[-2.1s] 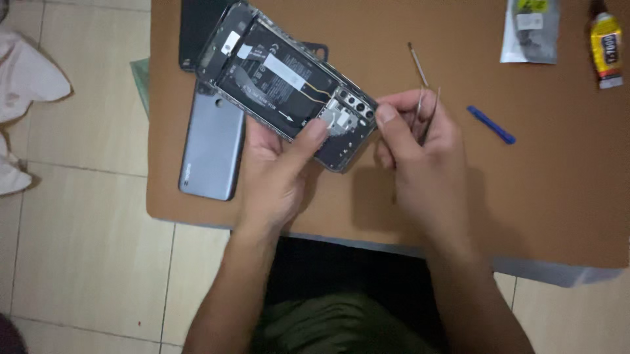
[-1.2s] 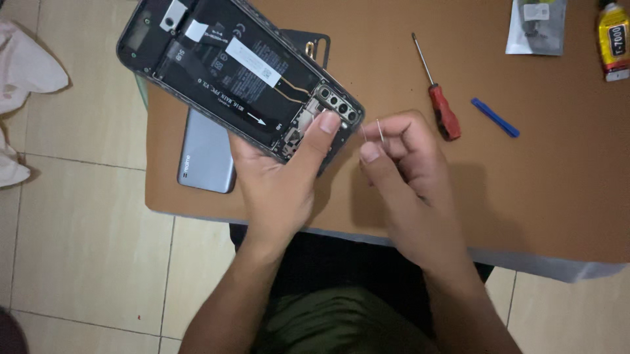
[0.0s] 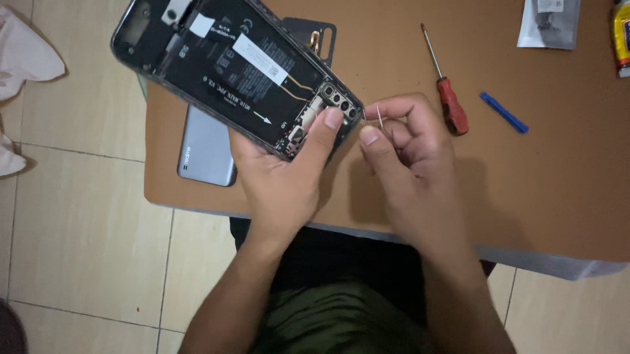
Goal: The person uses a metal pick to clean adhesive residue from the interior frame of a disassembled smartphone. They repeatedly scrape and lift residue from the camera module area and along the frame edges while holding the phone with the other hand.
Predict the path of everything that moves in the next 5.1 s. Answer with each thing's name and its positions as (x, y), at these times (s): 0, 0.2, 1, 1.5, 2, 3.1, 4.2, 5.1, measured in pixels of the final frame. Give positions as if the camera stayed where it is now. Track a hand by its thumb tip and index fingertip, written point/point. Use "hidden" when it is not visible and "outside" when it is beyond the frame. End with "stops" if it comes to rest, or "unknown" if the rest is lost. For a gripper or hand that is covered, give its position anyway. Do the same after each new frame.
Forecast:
opened smartphone with exposed battery: (238, 67) (243, 62) (251, 60) (254, 61) (259, 71) (247, 75) (280, 72) (274, 69)
metal tweezers: (378, 133) (377, 132) (381, 140) (395, 133) (416, 128) (415, 120) (431, 123) (391, 147)
left hand: (330, 112)/(299, 92) (327, 115)/(299, 86) (329, 116)/(304, 89) (330, 110)/(301, 83) (346, 124)/(329, 112) (339, 120)/(314, 105) (350, 128)/(330, 104) (335, 123)/(312, 94)
right hand: (366, 131)/(369, 116) (366, 132)/(362, 117) (370, 141)/(364, 115) (382, 126)/(370, 114) (377, 120)/(384, 125) (373, 119)/(375, 115) (397, 101)/(393, 116) (381, 152)/(386, 142)

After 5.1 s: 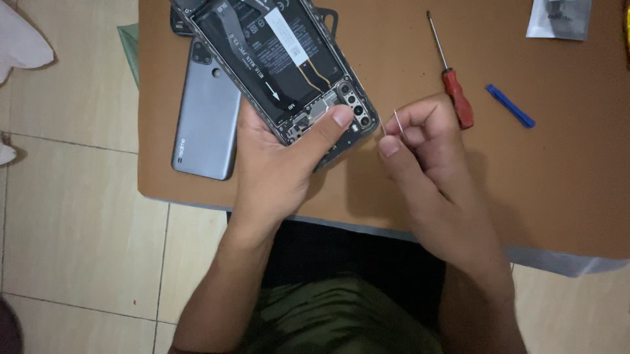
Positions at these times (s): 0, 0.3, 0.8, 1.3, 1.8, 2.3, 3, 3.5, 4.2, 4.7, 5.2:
opened smartphone with exposed battery: (278, 56) (278, 58) (307, 73) (309, 77) (309, 84) (316, 95) (304, 93) (311, 92) (306, 89) (307, 89) (301, 90)
metal tweezers: (398, 139) (394, 141) (391, 134) (390, 136) (387, 129) (388, 127) (383, 138) (385, 139) (381, 131) stops
left hand: (342, 114)/(317, 82) (342, 117)/(319, 83) (353, 137)/(337, 101) (345, 132)/(331, 97) (348, 133)/(341, 110) (345, 126)/(337, 102) (343, 119)/(343, 101) (351, 121)/(348, 103) (345, 117)/(340, 98) (345, 120)/(337, 106) (339, 118)/(337, 102)
right hand: (387, 144)/(392, 133) (384, 144)/(388, 134) (381, 134)/(388, 127) (379, 140)/(388, 138) (377, 131)/(390, 140) (376, 130)/(393, 133) (371, 140)/(386, 145) (372, 138)/(386, 144) (370, 134)/(384, 139) (367, 126)/(378, 130) (366, 128)/(380, 132)

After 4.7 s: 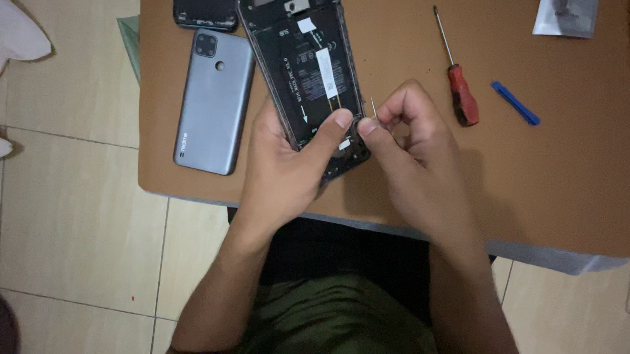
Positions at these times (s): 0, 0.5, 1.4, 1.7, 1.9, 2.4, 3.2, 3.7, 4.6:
opened smartphone with exposed battery: (306, 84) (300, 85) (307, 89) (307, 84) (309, 83) (322, 97) (326, 100) stops
metal tweezers: (376, 121) (379, 122) (381, 127) (381, 123) (381, 119) (386, 104) (391, 93) (391, 106) (393, 103)
left hand: (345, 115)/(336, 100) (339, 113)/(336, 97) (347, 119)/(335, 103) (347, 113)/(334, 97) (347, 115)/(340, 103) (356, 133)/(349, 112) (356, 142)/(351, 118) (359, 140)/(353, 117) (360, 135)/(357, 113)
right hand: (366, 121)/(378, 125) (366, 123)/(380, 128) (370, 127)/(384, 133) (369, 122)/(383, 129) (369, 121)/(383, 128) (378, 112)/(392, 119) (379, 98)/(394, 106) (375, 105)/(394, 111) (379, 104)/(397, 109)

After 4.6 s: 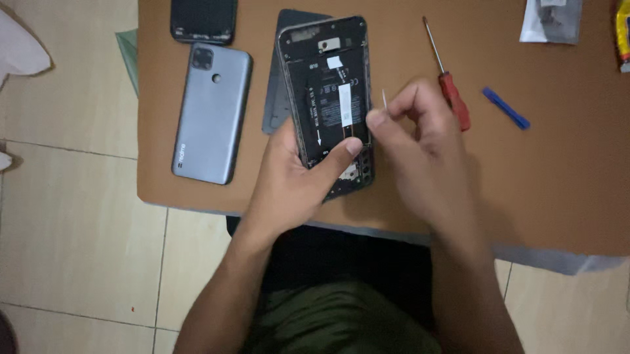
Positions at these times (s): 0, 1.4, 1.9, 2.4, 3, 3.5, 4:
opened smartphone with exposed battery: (327, 108) (329, 105) (332, 111) (344, 124) (344, 125) (338, 114) (344, 98)
metal tweezers: (387, 112) (418, 119) (413, 118) (421, 93) (425, 85) (421, 75) (433, 54)
left hand: (356, 144)/(352, 122) (360, 145)/(357, 126) (358, 134)/(358, 127) (371, 135)/(367, 139) (372, 135)/(369, 135) (362, 125)/(360, 118) (368, 112)/(365, 92)
right hand: (374, 113)/(391, 118) (385, 120)/(388, 119) (380, 109)/(381, 110) (399, 81)/(382, 113) (398, 71)/(383, 109) (398, 73)/(388, 92) (388, 52)/(390, 62)

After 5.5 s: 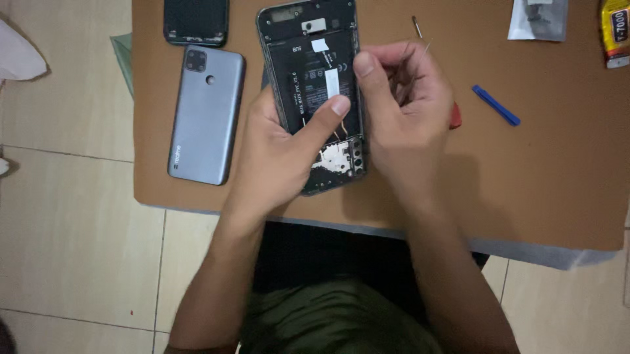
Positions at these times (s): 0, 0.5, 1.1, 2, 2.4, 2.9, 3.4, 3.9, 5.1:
opened smartphone with exposed battery: (314, 94) (316, 94) (326, 97) (329, 104) (330, 99) (329, 99) (332, 103) (305, 77) (315, 84)
metal tweezers: (408, 74) (403, 82) (413, 75) (405, 89) (406, 87) (400, 93) (394, 104) (416, 99) (408, 96)
left hand: (341, 102)/(342, 88) (344, 98)/(344, 81) (350, 102)/(348, 88) (353, 97)/(354, 89) (355, 91)/(353, 79) (350, 94)/(350, 84) (356, 96)/(356, 86) (327, 75)/(328, 68) (346, 87)/(350, 72)
right hand: (360, 61)/(362, 61) (361, 69)/(364, 58) (370, 74)/(372, 60) (369, 71)/(367, 65) (368, 71)/(367, 63) (370, 82)/(371, 91) (375, 88)/(386, 96) (376, 90)/(376, 81) (371, 77)/(373, 69)

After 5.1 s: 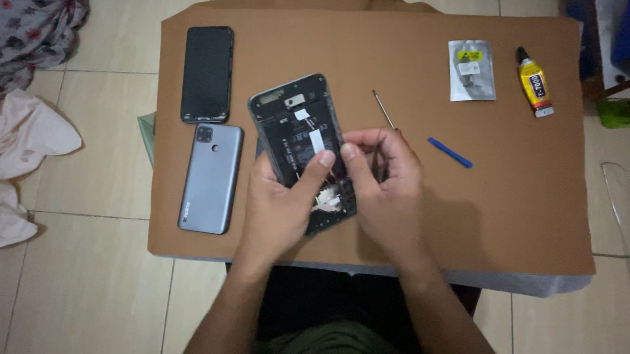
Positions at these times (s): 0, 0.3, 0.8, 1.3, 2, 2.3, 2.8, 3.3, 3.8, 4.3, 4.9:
opened smartphone with exposed battery: (303, 154) (302, 155) (307, 155) (291, 148) (291, 148) (290, 147) (297, 149) (295, 153) (300, 153) (296, 151) (295, 152)
metal tweezers: (377, 160) (374, 156) (383, 160) (377, 173) (380, 163) (379, 169) (352, 165) (353, 167) (374, 169) (387, 164) (391, 163)
left hand: (327, 156)/(329, 145) (322, 153)/(318, 139) (330, 156)/(331, 144) (305, 146)/(306, 132) (313, 148)/(307, 136) (311, 144)/(302, 130) (322, 148)/(316, 145) (318, 149)/(314, 141) (320, 150)/(317, 142) (313, 145)/(310, 140) (309, 150)/(312, 147)
right hand: (347, 147)/(348, 142) (343, 147)/(340, 135) (351, 146)/(351, 137) (345, 175)/(335, 144) (343, 158)/(342, 152) (342, 161)/(342, 155) (339, 164)/(351, 151) (340, 163)/(350, 158) (352, 159)/(354, 164) (366, 158)/(366, 166) (360, 158)/(361, 145)

